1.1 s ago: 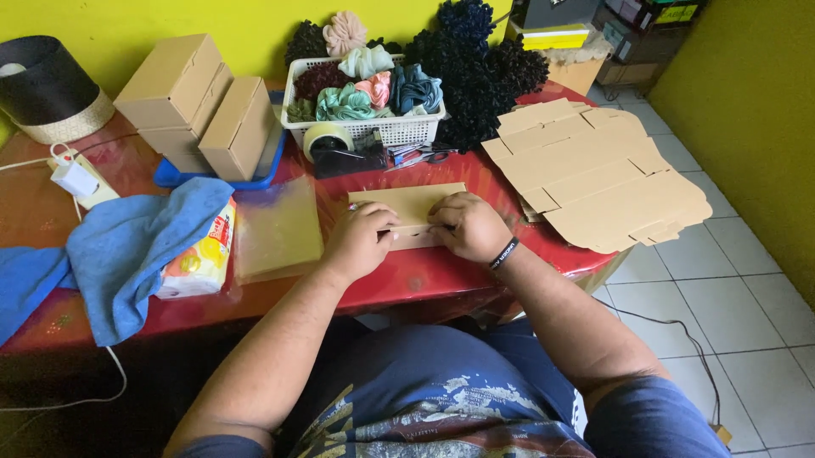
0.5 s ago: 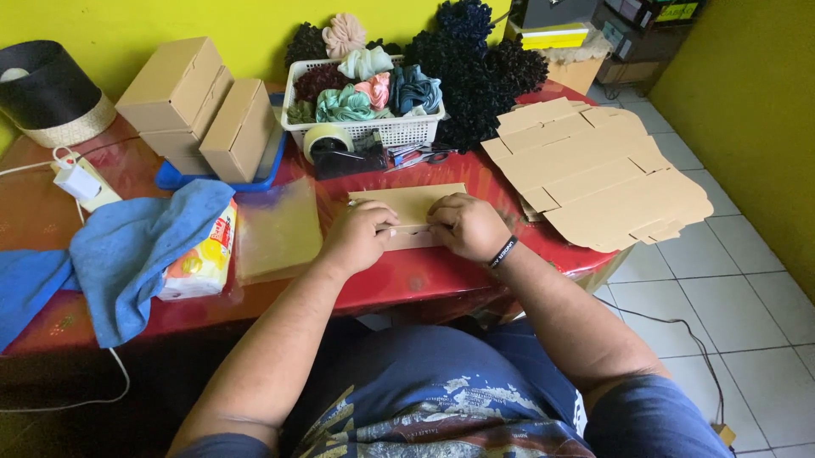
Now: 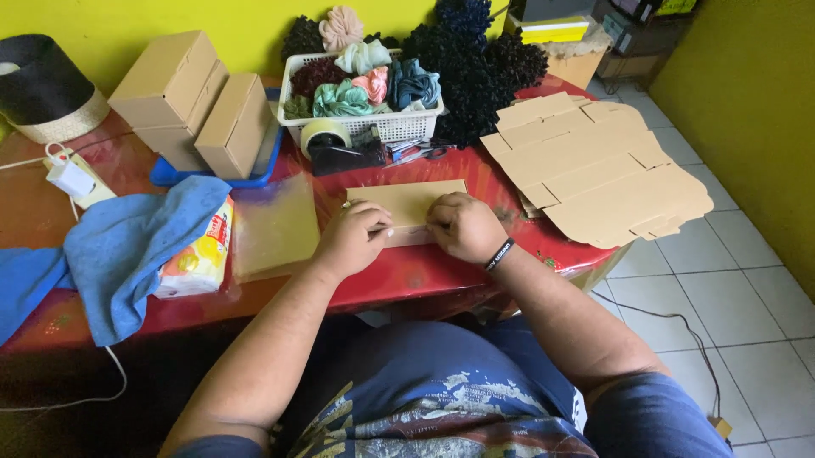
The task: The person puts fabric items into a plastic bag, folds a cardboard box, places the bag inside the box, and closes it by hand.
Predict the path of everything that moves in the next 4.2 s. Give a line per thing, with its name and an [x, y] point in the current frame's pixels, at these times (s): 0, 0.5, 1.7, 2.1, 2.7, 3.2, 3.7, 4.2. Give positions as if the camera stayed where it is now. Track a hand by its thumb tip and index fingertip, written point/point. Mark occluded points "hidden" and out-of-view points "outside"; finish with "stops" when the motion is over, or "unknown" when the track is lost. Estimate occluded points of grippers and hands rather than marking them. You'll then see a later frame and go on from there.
folded brown cardboard box: [407, 212] [407, 212] [416, 188] [415, 186] [403, 165] [416, 170] [398, 168] [405, 166]
left hand: [385, 231]/[388, 227] [398, 257]/[404, 220] [380, 200]/[358, 178] [384, 170]/[371, 177] [369, 171]/[349, 166] [366, 194]/[362, 156] [409, 204]/[391, 148] [417, 179]/[435, 133]
right hand: [431, 228]/[436, 226] [426, 257]/[416, 215] [462, 177]/[471, 146] [426, 222]/[408, 168] [410, 193]/[416, 146] [455, 182]/[455, 142] [439, 185]/[446, 144] [451, 185]/[460, 143]

